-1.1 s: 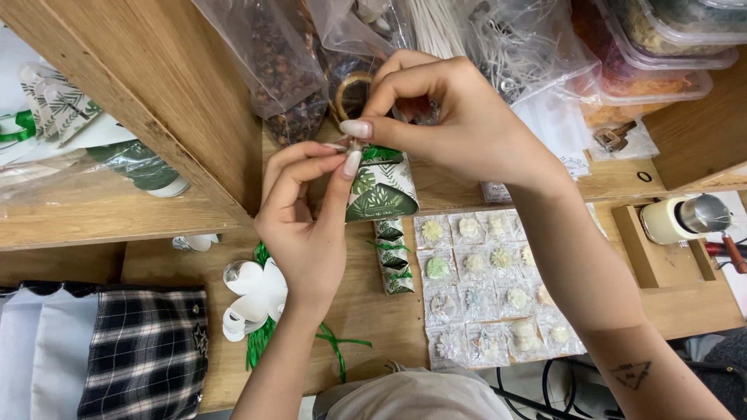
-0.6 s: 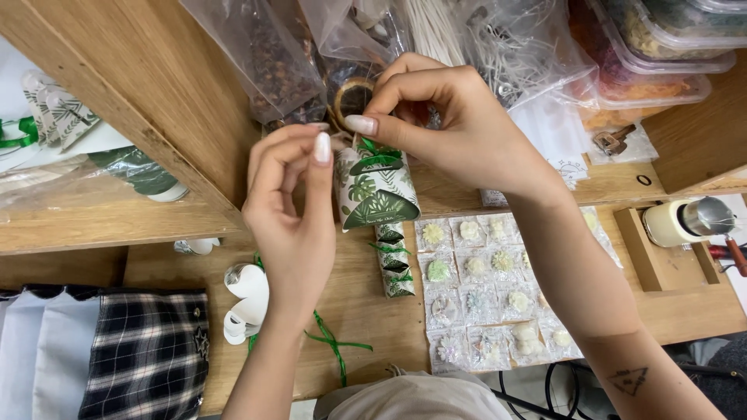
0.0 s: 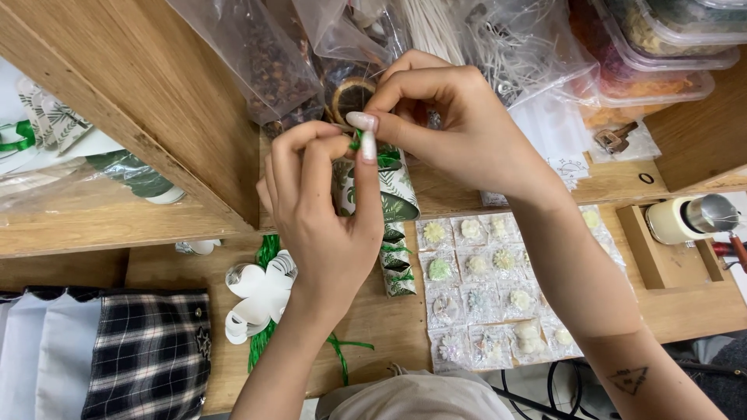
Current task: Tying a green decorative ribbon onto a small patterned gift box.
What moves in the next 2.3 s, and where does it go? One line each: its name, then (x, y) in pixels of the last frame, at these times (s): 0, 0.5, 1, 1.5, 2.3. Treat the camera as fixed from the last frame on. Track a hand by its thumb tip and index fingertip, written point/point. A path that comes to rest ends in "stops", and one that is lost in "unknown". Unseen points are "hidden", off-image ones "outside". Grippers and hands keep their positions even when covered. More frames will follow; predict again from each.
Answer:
green decorative ribbon: (376, 152) (371, 156) (378, 169) (385, 162) (368, 169)
left hand: (371, 150)/(354, 149) (345, 152)/(345, 158) (338, 151)/(349, 147) (413, 183)/(363, 134) (347, 185)/(349, 171)
right hand: (367, 127)/(367, 125) (362, 130)/(365, 127) (362, 143)/(363, 137) (423, 158)/(418, 135) (357, 235)/(406, 168)

